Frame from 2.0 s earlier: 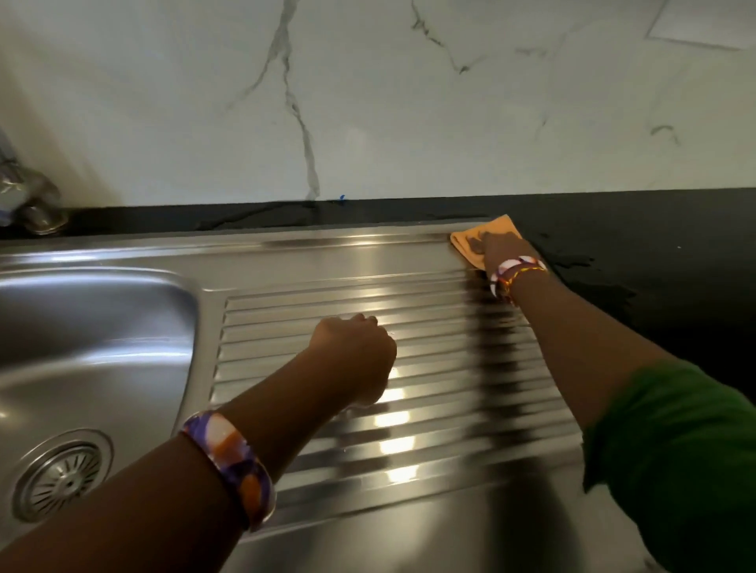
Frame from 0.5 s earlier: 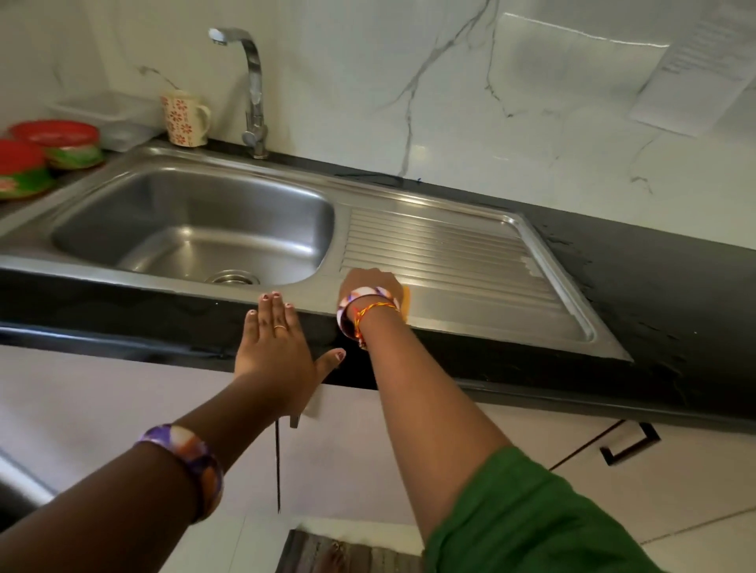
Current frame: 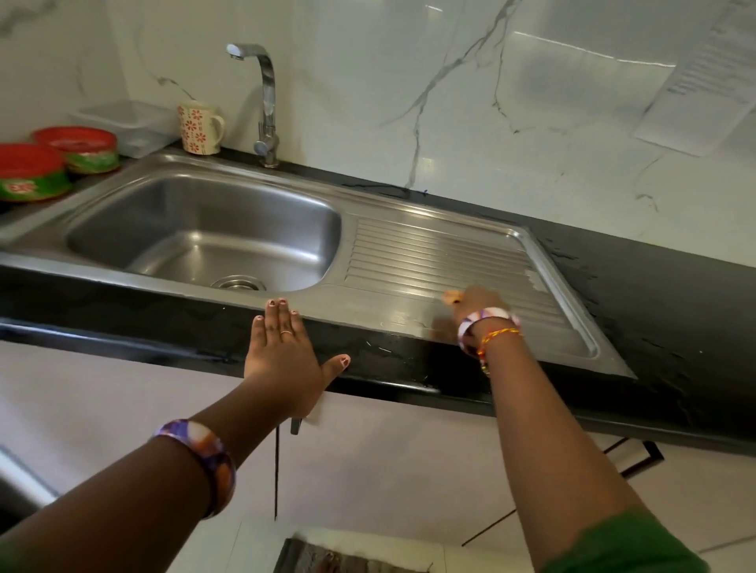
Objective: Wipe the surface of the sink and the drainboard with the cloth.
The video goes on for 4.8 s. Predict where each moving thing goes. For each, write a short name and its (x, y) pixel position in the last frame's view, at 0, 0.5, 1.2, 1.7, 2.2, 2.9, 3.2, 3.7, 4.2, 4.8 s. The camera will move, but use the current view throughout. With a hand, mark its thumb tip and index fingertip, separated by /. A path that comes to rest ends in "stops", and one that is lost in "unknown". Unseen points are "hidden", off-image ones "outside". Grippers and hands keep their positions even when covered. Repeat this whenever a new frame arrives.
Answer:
orange cleaning cloth: (458, 300) (290, 259) (474, 312) (493, 306) (498, 255) (513, 253) (462, 247) (517, 253) (399, 224) (475, 227)
left hand: (343, 352)/(291, 302) (339, 352)/(282, 304) (425, 331)/(384, 281) (466, 268)/(434, 247) (437, 260)/(414, 245) (430, 261)/(414, 243) (432, 259)/(416, 242) (404, 240)/(390, 218) (344, 250)/(325, 239) (351, 282)/(350, 262)
right hand: (452, 311)/(449, 306) (300, 256)/(301, 257) (460, 310)/(479, 286) (479, 304)/(496, 281) (498, 244)/(514, 240) (501, 253)/(506, 255) (447, 244)/(444, 243) (490, 249)/(502, 251) (372, 219)/(380, 216) (477, 218)/(475, 229)

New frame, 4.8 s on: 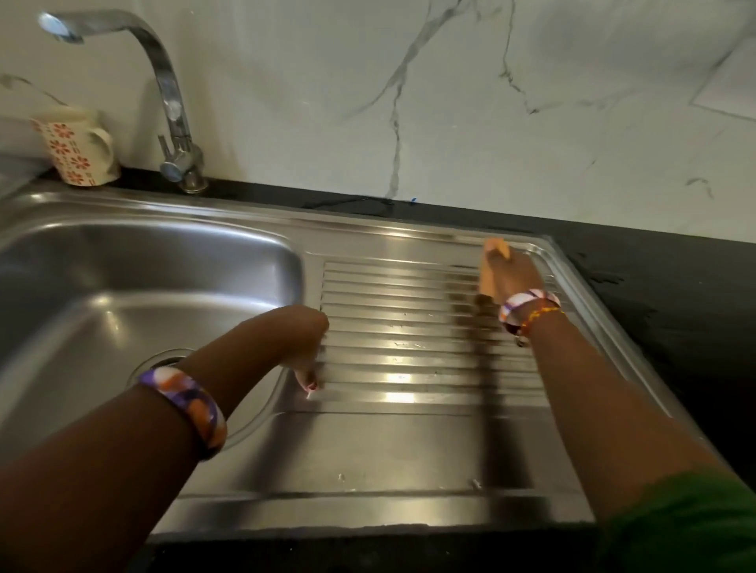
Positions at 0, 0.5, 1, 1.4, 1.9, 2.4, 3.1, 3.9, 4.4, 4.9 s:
orange cleaning cloth: (493, 265) (427, 298) (587, 306) (445, 315) (380, 319) (561, 372) (308, 364) (573, 406) (659, 405) (569, 460)
left hand: (321, 386)/(318, 342) (322, 383)/(318, 350) (321, 385)/(318, 353) (318, 383)/(314, 337) (268, 399)/(254, 368) (280, 458)/(257, 443) (258, 465)/(239, 457) (259, 466)/(248, 482) (260, 462)/(246, 481) (258, 462)/(243, 477)
right hand: (495, 253)/(491, 265) (393, 301)/(395, 297) (567, 309)/(575, 302) (406, 324)/(418, 300) (398, 346)/(399, 342) (515, 379)/(524, 357) (318, 334)/(304, 342) (553, 439)/(588, 388) (702, 444)/(697, 416) (606, 504)/(595, 466)

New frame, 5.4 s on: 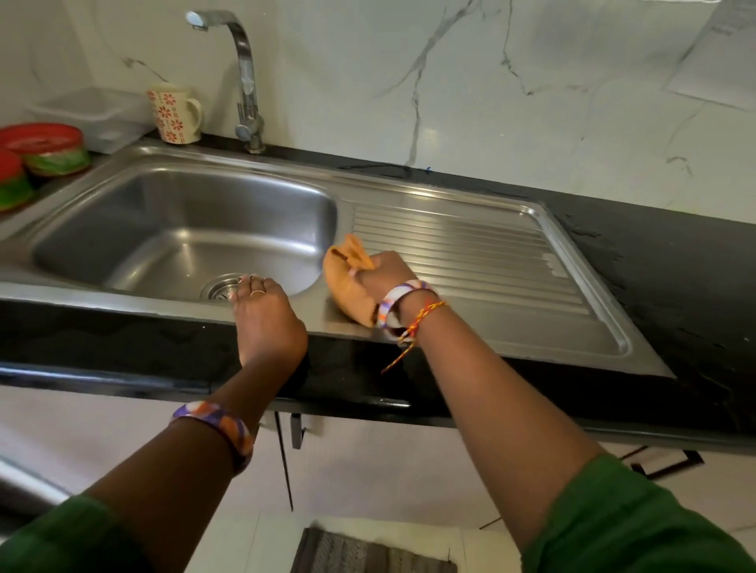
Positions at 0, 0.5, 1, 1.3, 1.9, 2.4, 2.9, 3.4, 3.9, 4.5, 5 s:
orange cleaning cloth: (350, 278) (422, 297) (364, 274) (530, 265) (428, 281) (495, 257) (427, 255) (504, 217) (455, 222) (490, 173) (389, 236)
left hand: (274, 318)/(265, 289) (289, 308)/(287, 302) (284, 310)/(282, 299) (286, 308)/(286, 309) (288, 306)/(289, 308) (288, 308)/(277, 293) (311, 271)/(308, 269) (337, 254)/(332, 249) (338, 254)/(330, 253) (338, 253)/(330, 252) (287, 254)/(294, 232)
right hand: (348, 265)/(345, 273) (398, 294)/(421, 282) (374, 247)/(374, 273) (549, 237)/(550, 254) (411, 295)/(406, 282) (522, 241)/(513, 254) (406, 265)/(408, 257) (518, 199)/(514, 211) (421, 218)/(419, 214) (492, 177)/(485, 180) (381, 249)/(365, 244)

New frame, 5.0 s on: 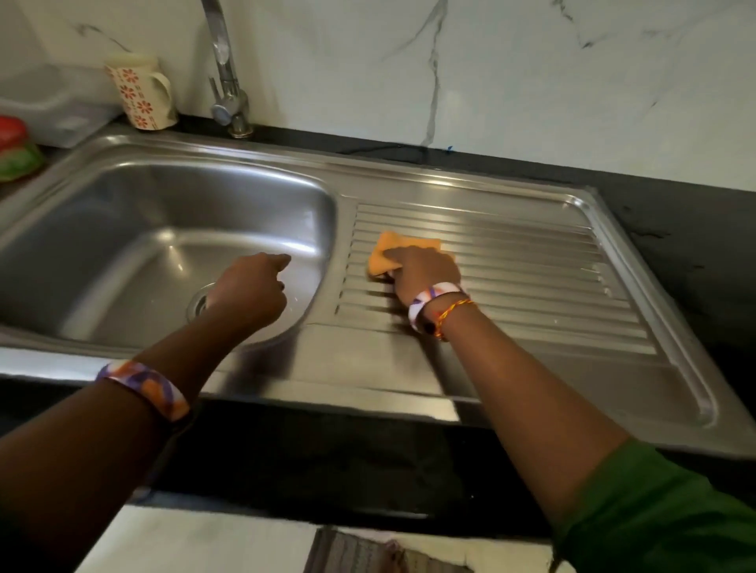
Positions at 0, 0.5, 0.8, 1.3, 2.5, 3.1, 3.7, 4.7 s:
orange cleaning cloth: (396, 252) (400, 302) (346, 374) outside (245, 364) outside outside (213, 231)
left hand: (268, 279)/(278, 247) (154, 336)/(162, 318) outside outside outside outside outside (14, 240)/(28, 201)
right hand: (385, 270)/(366, 261) (391, 301)/(392, 284) (311, 380)/(328, 361) outside (273, 386)/(225, 361) outside outside (208, 231)/(215, 234)

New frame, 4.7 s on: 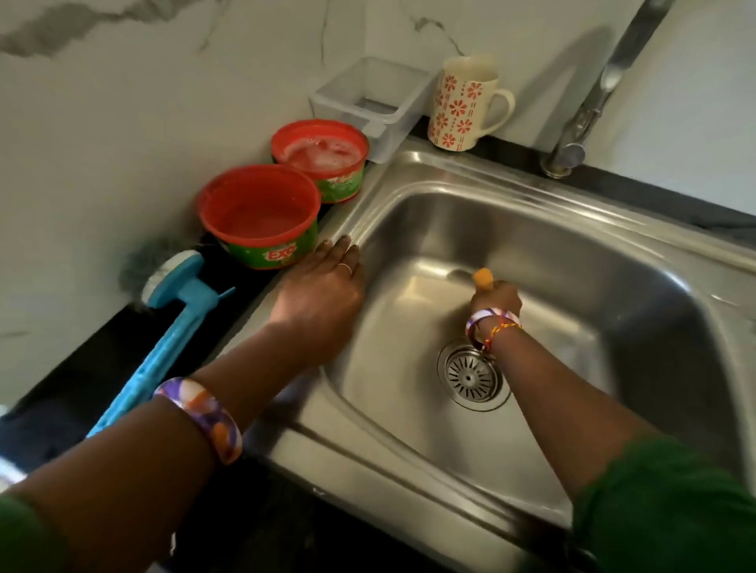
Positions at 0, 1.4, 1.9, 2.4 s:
orange cleaning cloth: (484, 281) (604, 515) (507, 463) (416, 415)
left hand: (353, 287)/(366, 239) (354, 292)/(372, 251) stops
right hand: (485, 283)/(480, 282) (545, 487)/(551, 492) unknown

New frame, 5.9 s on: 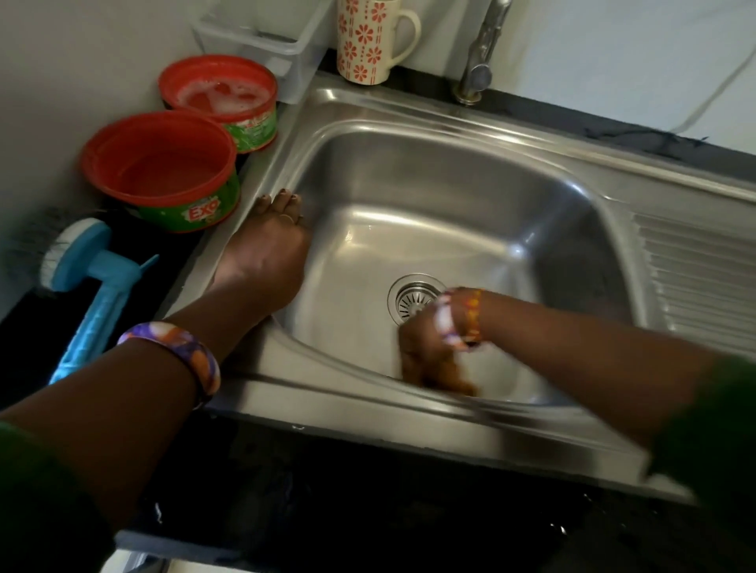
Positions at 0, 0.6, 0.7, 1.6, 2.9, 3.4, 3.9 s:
orange cleaning cloth: (445, 379) (588, 390) (599, 338) (568, 313) hidden (594, 265) (609, 333)
left hand: (289, 239)/(300, 199) (513, 342)/(484, 347) (558, 357)/(524, 365) (594, 400)/(568, 408) unknown
right hand: (355, 379)/(343, 364) (591, 377)/(586, 374) (602, 331)/(589, 318) (547, 305)/(528, 298) unknown

